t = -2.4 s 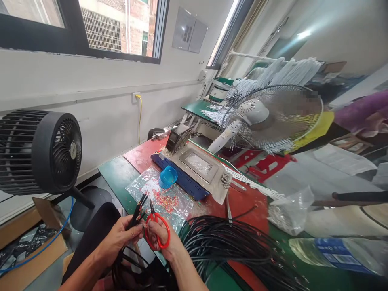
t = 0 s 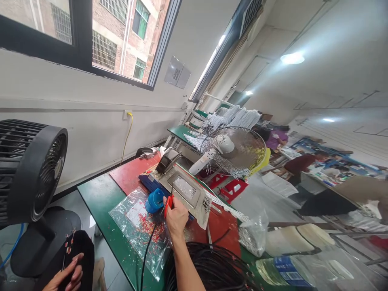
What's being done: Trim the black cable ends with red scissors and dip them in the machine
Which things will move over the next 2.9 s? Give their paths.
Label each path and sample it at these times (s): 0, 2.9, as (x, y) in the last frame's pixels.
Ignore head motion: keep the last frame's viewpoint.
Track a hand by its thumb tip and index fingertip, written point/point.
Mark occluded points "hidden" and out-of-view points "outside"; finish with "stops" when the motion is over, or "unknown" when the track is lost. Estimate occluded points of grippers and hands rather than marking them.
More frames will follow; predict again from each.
red-handled scissors: (169, 203) (193, 181)
single black cable: (146, 252) (177, 227)
right hand: (166, 197)/(169, 206) (189, 179)/(192, 186)

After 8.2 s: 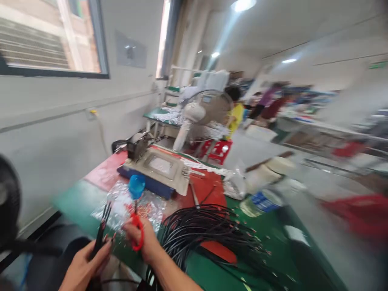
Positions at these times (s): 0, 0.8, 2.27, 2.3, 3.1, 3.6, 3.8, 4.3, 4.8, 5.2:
red-handled scissors: (137, 228) (126, 245) (128, 241) (129, 240) (132, 241) (130, 244) (130, 245) (130, 242) stops
bunch of black cables: (98, 242) (85, 253) (100, 250) (100, 250) (101, 251) (101, 252) (102, 252) (99, 251) stops
single black cable: (118, 280) (103, 288) (110, 282) (110, 282) (112, 279) stops
left hand: (109, 250)/(106, 249) (101, 236)/(105, 241) (114, 243)/(116, 246) (114, 243)/(116, 246) (116, 242)/(118, 252) (116, 248)/(118, 257) (116, 249)/(117, 259) (113, 243)/(115, 251) (114, 243)/(116, 248) (116, 241)/(117, 247)
right hand: (122, 229)/(122, 235) (113, 245)/(113, 244) (116, 240)/(120, 253) (116, 239)/(120, 253) (120, 232)/(119, 256) (119, 235)/(118, 256) (118, 236)/(117, 257) (119, 233)/(120, 257) (115, 241)/(116, 260) (120, 233)/(118, 258)

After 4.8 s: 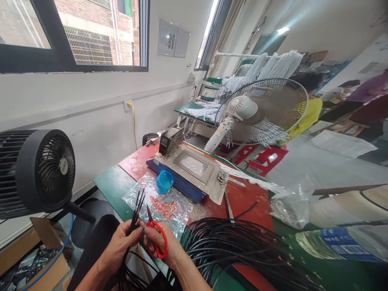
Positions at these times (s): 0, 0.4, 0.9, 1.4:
right hand: (145, 227)/(144, 244) (150, 222)/(146, 243) stops

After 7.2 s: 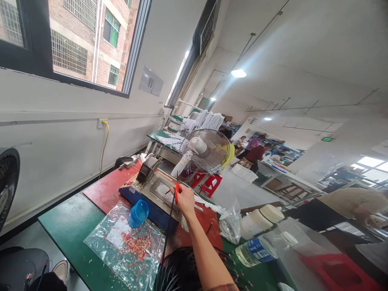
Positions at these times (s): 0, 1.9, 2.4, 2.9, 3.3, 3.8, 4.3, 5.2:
red-handled scissors: (177, 189) (186, 235) outside (198, 282) (137, 271) outside outside (124, 281)
bunch of black cables: hidden hidden hidden outside (97, 287) (88, 280) (90, 277) (93, 280)
single black cable: (167, 236) (191, 273) (207, 281) hidden hidden hidden hidden hidden
right hand: (172, 188)/(174, 191) (176, 225)/(173, 222) (267, 290)/(262, 290) unknown

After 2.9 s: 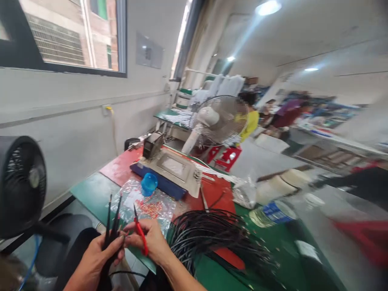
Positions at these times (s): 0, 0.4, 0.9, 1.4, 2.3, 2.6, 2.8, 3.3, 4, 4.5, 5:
red-handled scissors: (202, 234) (146, 225) (138, 241) (140, 240) (138, 233) (138, 232) (137, 232) (144, 233) (147, 227) stops
bunch of black cables: (109, 241) (116, 235) (108, 231) (110, 230) (112, 231) (110, 231) (109, 232) (110, 234) (123, 236) stops
left hand: (123, 237)/(123, 242) (128, 231)/(128, 241) (121, 222)/(122, 229) (123, 221)/(125, 224) (125, 221)/(125, 223) (123, 223)/(123, 226) (123, 224)/(123, 227) (125, 226)/(125, 229) (135, 233)/(136, 239) (134, 229)/(136, 233) (135, 230)/(136, 233)

